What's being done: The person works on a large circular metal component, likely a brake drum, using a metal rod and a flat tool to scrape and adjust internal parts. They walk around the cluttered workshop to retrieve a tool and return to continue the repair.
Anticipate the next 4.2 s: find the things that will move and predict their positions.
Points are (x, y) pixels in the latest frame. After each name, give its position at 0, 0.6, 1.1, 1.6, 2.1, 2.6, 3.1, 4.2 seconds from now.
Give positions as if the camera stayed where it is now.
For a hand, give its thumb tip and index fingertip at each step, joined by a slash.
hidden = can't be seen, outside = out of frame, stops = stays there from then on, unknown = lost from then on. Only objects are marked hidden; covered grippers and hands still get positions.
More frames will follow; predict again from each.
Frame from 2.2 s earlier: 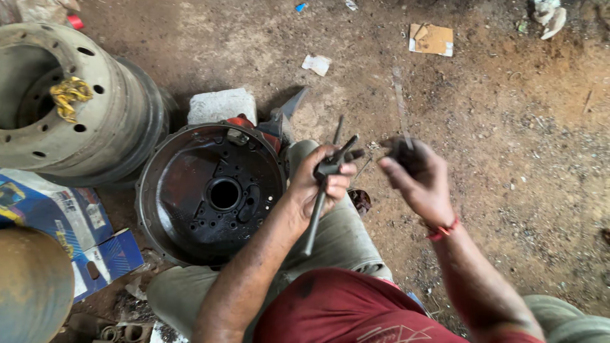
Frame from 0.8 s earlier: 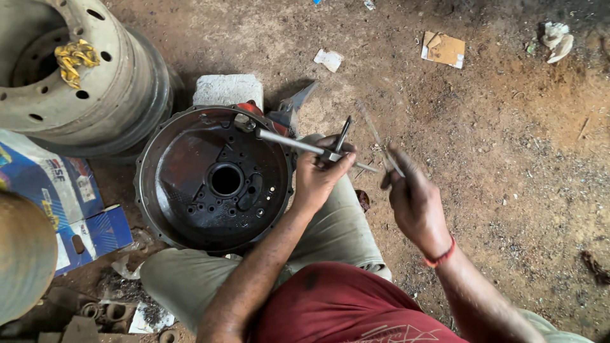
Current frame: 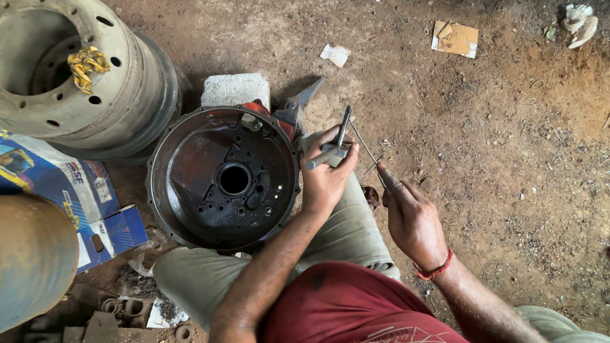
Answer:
T-handle tap wrench with tap: (333, 154) (333, 156) (344, 146) (350, 151) (355, 152) (353, 158) (351, 162) (366, 168)
thin flat metal blade: (366, 148) (367, 149) (392, 136) (401, 140) (397, 147) (400, 152) (432, 152) (438, 124)
left hand: (356, 147)/(343, 129) (359, 150)/(347, 136) (364, 145)/(354, 129) (370, 147)/(361, 132) (377, 153)/(370, 137) (359, 149)/(364, 147) (345, 144)/(359, 143) (371, 174)/(369, 154)
right hand: (392, 196)/(383, 164) (388, 198)/(381, 163) (415, 181)/(411, 151) (414, 173)/(407, 145) (421, 188)/(416, 157) (430, 196)/(423, 169) (441, 183)/(434, 160) (447, 167)/(440, 143)

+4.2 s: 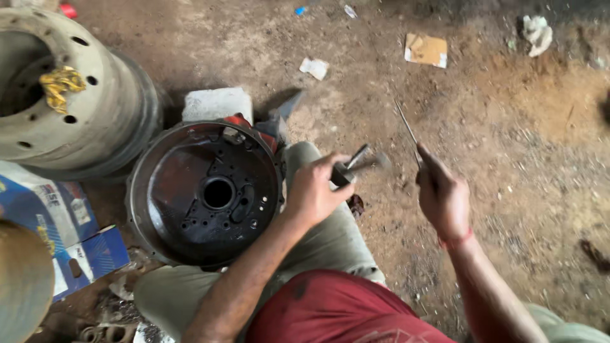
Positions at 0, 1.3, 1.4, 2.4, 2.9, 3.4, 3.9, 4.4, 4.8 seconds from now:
T-handle tap wrench with tap: (343, 173) (146, 209) (142, 210) (144, 199) (140, 146) (150, 147) (130, 140) (146, 135) (150, 141)
thin flat metal blade: (408, 129) (228, 164) (228, 162) (222, 165) hidden hidden hidden hidden hidden
left hand: (349, 179)/(345, 160) (148, 197)/(152, 200) (143, 200)/(146, 203) (155, 189)/(153, 194) (148, 147)/(139, 152) (146, 149)/(149, 149) (123, 133)/(81, 119) (143, 148)/(152, 123) (151, 151)/(166, 143)
right hand: (420, 169)/(410, 146) (235, 170)/(234, 159) (233, 168)/(234, 158) (207, 166)/(204, 159) (202, 166)/(197, 162) (177, 142)/(168, 130) (187, 163)/(188, 170) (172, 139)/(165, 130) (160, 145)/(163, 139)

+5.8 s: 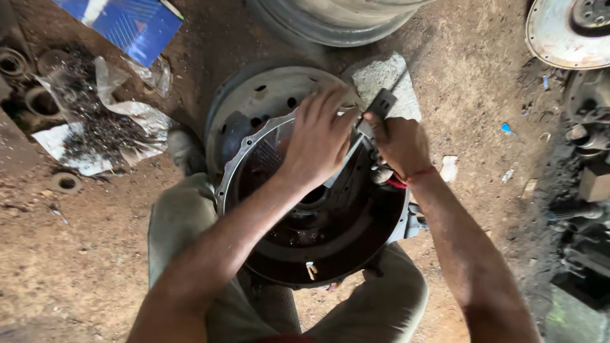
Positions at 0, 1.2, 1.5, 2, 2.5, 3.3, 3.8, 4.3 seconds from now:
T-handle tap wrench with tap: (377, 111) (371, 113) (370, 117) (371, 109) (369, 115) (370, 114) (356, 111) (387, 123)
left hand: (349, 138)/(356, 108) (316, 158)/(315, 148) (307, 136)/(306, 125) (314, 139)/(319, 124) (337, 162)/(337, 143) (364, 113)/(330, 96) (330, 155)/(327, 147) (340, 168)/(340, 166)
right hand: (369, 116)/(377, 136) (376, 119)/(381, 141) (389, 124)/(374, 103) (351, 179)/(347, 178) (388, 125)/(400, 151) (384, 136)/(397, 141) (408, 150)/(413, 126) (395, 175)/(379, 166)

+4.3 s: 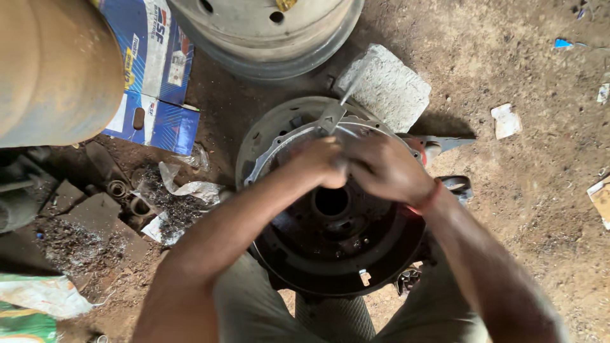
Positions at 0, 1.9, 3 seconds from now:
T-handle tap wrench with tap: (330, 118) (313, 127) (332, 125)
left hand: (333, 171)/(335, 169) (181, 49)/(160, 9) (303, 86)/(304, 88)
right hand: (347, 160)/(331, 157) (310, 244)/(293, 252) (346, 146)/(357, 155)

